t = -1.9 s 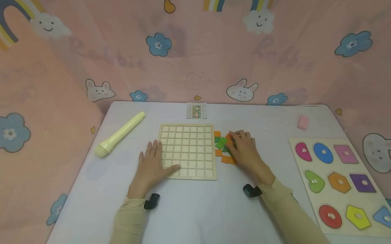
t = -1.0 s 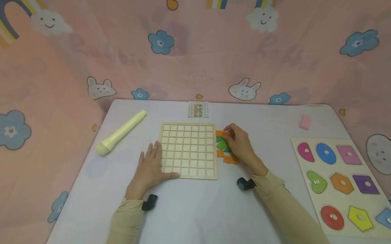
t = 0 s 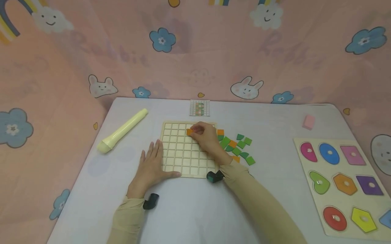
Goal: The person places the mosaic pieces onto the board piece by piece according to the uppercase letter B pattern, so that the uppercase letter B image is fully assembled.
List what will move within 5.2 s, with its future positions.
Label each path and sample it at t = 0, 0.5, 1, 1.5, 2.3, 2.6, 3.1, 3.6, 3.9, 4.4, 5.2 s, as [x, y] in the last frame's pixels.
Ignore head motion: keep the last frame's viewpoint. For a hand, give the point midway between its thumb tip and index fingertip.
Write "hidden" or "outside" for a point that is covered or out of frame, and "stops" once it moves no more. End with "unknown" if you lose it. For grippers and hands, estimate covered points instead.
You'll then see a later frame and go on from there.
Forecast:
orange square tile: [190, 132] [185, 130] [181, 132] stops
light green square tile: [225, 142] [225, 142] [225, 142] [225, 142] [225, 142] [225, 142] [225, 142] [225, 133] [213, 133] [198, 133] [191, 133]
right hand: [197, 132] [192, 129] [188, 130] [191, 132] [226, 136] [231, 138] [232, 140] [229, 132] [219, 132] [205, 132] [198, 132]

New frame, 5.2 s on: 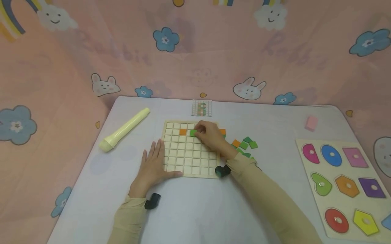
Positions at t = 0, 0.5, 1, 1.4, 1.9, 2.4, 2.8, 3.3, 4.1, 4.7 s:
dark green quarter-circle tile: [247, 140] [247, 140] [247, 140] [247, 140] [248, 138] [248, 137] [249, 138] [248, 140] [225, 132] [203, 137]
right hand: [200, 132] [197, 131] [198, 131] [213, 132] [236, 135] [250, 138] [251, 140] [252, 141] [230, 132] [210, 136]

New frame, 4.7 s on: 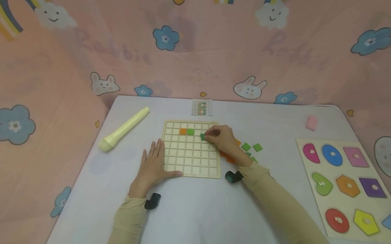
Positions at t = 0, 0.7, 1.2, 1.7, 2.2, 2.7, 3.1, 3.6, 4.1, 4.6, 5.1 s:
orange square tile: [238, 142] [238, 142] [238, 142] [238, 142] [237, 143] [237, 143] [237, 143] [239, 141] [219, 135] [201, 139] [197, 137]
right hand: [210, 136] [204, 132] [204, 132] [205, 134] [214, 136] [229, 138] [236, 142] [239, 141] [224, 136] [206, 138] [203, 136]

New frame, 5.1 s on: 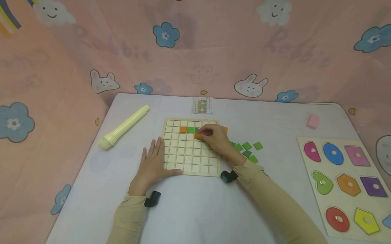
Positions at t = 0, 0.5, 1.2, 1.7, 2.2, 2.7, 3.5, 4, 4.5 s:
light green square tile: [224, 143] [224, 143] [224, 143] [224, 143] [224, 142] [219, 132] [191, 136] [183, 135] [182, 136]
right hand: [203, 135] [203, 136] [221, 137] [231, 141] [230, 142] [224, 131] [198, 134] [191, 134] [191, 134]

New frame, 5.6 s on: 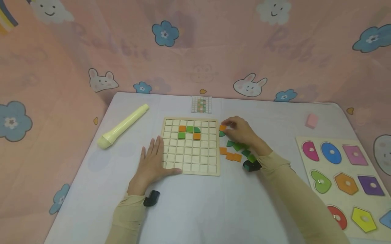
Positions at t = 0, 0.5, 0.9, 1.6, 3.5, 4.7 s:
orange square tile: [223, 128] [223, 129] [211, 128] [184, 141] [181, 142] [181, 142]
right hand: [228, 127] [228, 128] [216, 128] [191, 139] [232, 142] [242, 146]

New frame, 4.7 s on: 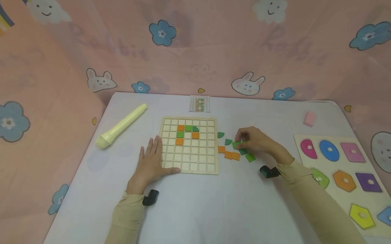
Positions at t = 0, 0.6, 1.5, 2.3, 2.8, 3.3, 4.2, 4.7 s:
light green square tile: [236, 145] [211, 138] [187, 142] stops
dark green quarter-circle tile: [221, 135] [221, 135] [221, 135] [220, 133] [223, 133] [205, 137] [194, 142] [195, 142]
right hand: [241, 144] [216, 138] [194, 140] [221, 131] [225, 133] [210, 136] [201, 140] [212, 137]

